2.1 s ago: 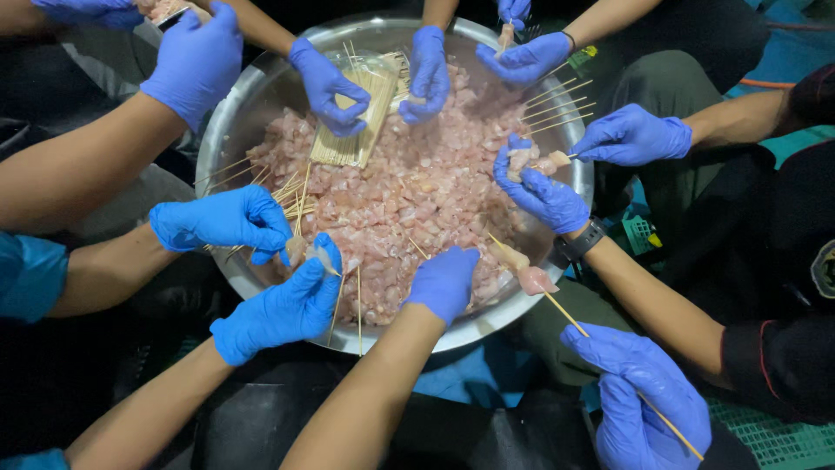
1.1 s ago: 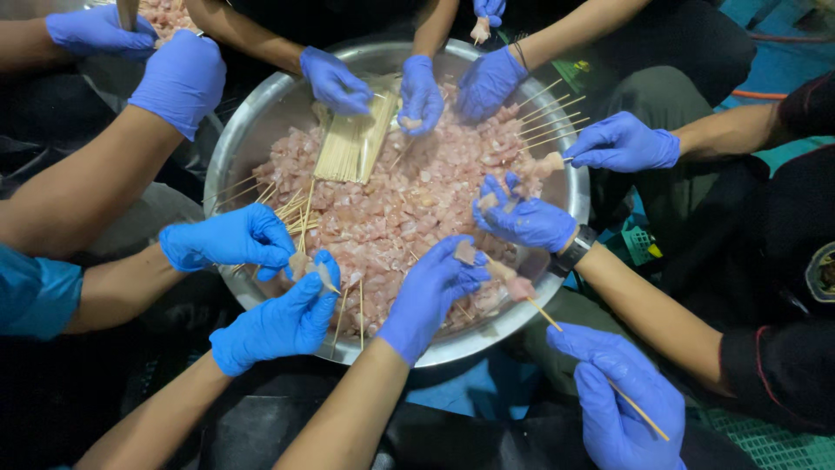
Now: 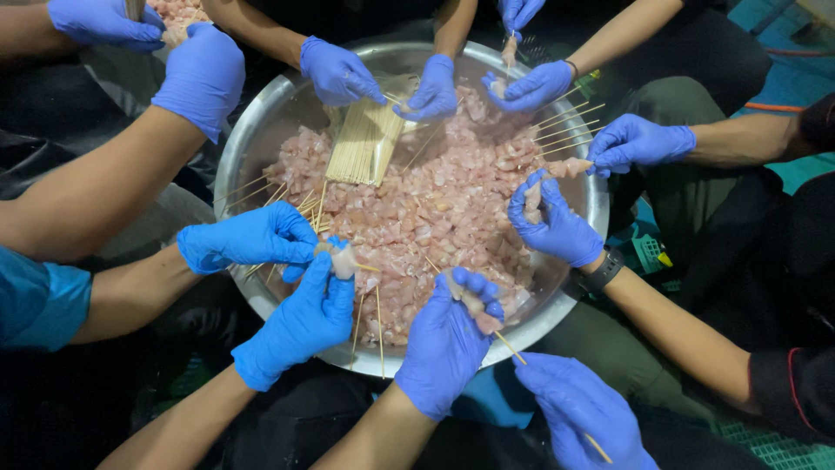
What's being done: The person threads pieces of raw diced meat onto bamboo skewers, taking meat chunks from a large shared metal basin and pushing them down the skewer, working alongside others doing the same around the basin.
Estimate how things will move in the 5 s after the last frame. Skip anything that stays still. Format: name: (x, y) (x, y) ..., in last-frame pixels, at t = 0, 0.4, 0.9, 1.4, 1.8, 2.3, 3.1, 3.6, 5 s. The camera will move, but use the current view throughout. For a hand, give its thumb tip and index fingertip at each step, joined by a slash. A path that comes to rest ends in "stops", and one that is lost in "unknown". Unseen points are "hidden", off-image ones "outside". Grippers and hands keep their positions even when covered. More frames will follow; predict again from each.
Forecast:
bamboo skewer with meat: (518, 356) (500, 359) (494, 351) (499, 340) (461, 356) hidden hidden hidden hidden
left hand: (439, 275)/(460, 279) (430, 278)/(448, 279) (431, 281)/(452, 285) (433, 277)/(460, 270) (432, 287)/(481, 268) (440, 292)/(493, 283) (373, 279)/(387, 268) (352, 276)/(378, 265) (471, 286)/(470, 283)
right hand: (549, 189)/(537, 183) (535, 200)/(535, 188) (567, 167)/(543, 158) (558, 179)/(547, 173) (577, 153)/(546, 161) (548, 171)/(532, 168) (433, 289)/(439, 291) (412, 277)/(416, 279) (634, 394)/(615, 384)

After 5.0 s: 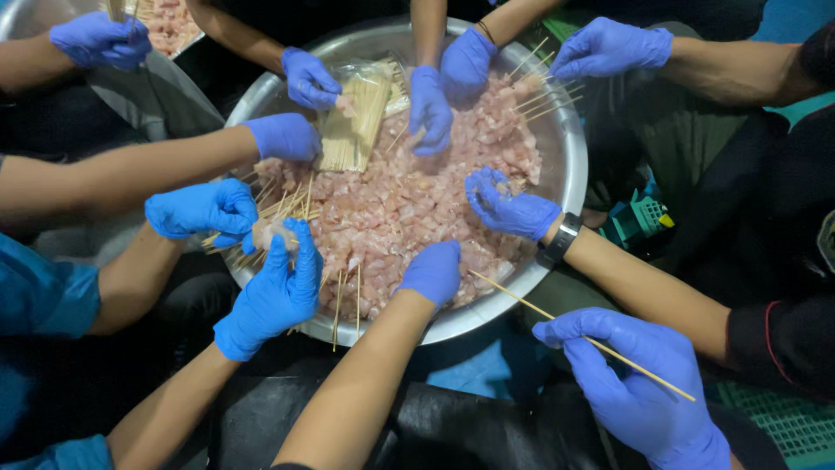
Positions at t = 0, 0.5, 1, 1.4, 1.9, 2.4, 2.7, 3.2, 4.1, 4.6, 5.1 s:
bamboo skewer: (582, 336) (534, 324) (504, 321) (498, 327) (492, 330) (467, 322) (459, 317) (545, 304) (577, 308) (554, 307) (551, 306)
pale raw meat strip: hidden (449, 251) (422, 236) (417, 241) (421, 249) (418, 254) (417, 256) (474, 237) (497, 241) (490, 255) (488, 258)
left hand: (454, 257)/(455, 255) (437, 249)/(444, 240) (393, 232)/(429, 214) (406, 238)/(423, 226) (409, 245)/(423, 234) (405, 250)/(422, 240) (404, 253)/(423, 244) (444, 253)/(454, 233) (460, 245)/(456, 242) (430, 249)/(444, 226) (414, 234)/(448, 237)
right hand: (572, 337)/(554, 328) (538, 350)/(528, 307) (491, 198)/(462, 187) (490, 205)/(463, 192) (480, 215)/(449, 204) (471, 243)/(443, 219) (466, 337)/(448, 307) (544, 318)/(529, 295) (496, 160)/(487, 140) (507, 165)/(493, 147) (520, 167)/(508, 145)

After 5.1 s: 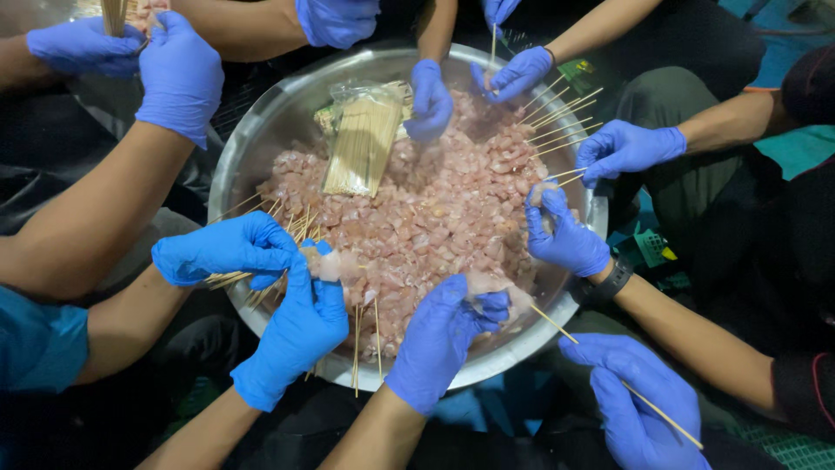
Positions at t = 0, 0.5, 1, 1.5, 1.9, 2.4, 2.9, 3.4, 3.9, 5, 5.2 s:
bamboo skewer: (596, 358) (556, 370) (532, 373) (535, 361) (531, 366) (515, 372) (493, 372) (484, 362) (544, 322) hidden hidden
pale raw meat strip: (517, 299) (498, 319) (478, 314) (485, 301) (480, 311) (467, 319) (451, 312) (449, 313) (485, 294) hidden hidden
raw meat chunk: (481, 283) (464, 281) (454, 285) (453, 269) (453, 281) (441, 293) (437, 293) (439, 292) (458, 278) hidden hidden
left hand: (456, 281)/(488, 284) (446, 278)/(470, 270) (442, 288)/(460, 279) (432, 283)/(459, 256) (428, 272)/(455, 269) (425, 276)/(441, 286) (420, 281)/(439, 285) (425, 282)/(445, 289) (414, 275)/(458, 251) (439, 303)/(495, 294) (454, 313)/(499, 306)
right hand: (550, 207)/(539, 185) (563, 193)/(555, 174) (554, 199)/(554, 178) (558, 194)/(554, 173) (565, 182)/(567, 160) (550, 188)/(529, 172) (538, 219)/(497, 208) (534, 211)/(493, 208) (554, 204)/(524, 182) (329, 394)/(311, 369) (325, 430)/(307, 403)

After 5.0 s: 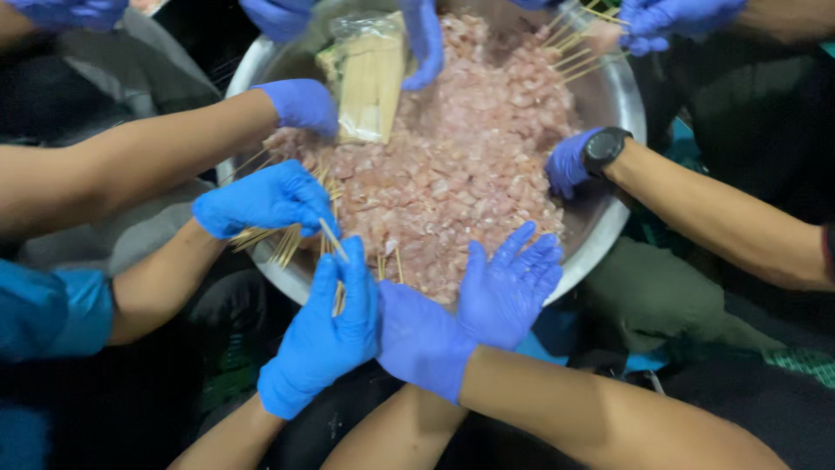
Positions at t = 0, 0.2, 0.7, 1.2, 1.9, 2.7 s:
left hand: (473, 242)/(530, 229) (489, 250)/(534, 241) (563, 286)/(590, 293) (505, 240)/(528, 242) (513, 222)/(535, 221) (538, 274)/(564, 275)
right hand: (374, 332)/(355, 310) (376, 362)/(357, 339) (605, 260)/(604, 239) (592, 276)/(596, 258) (581, 124)/(564, 112) (592, 334)/(584, 329)

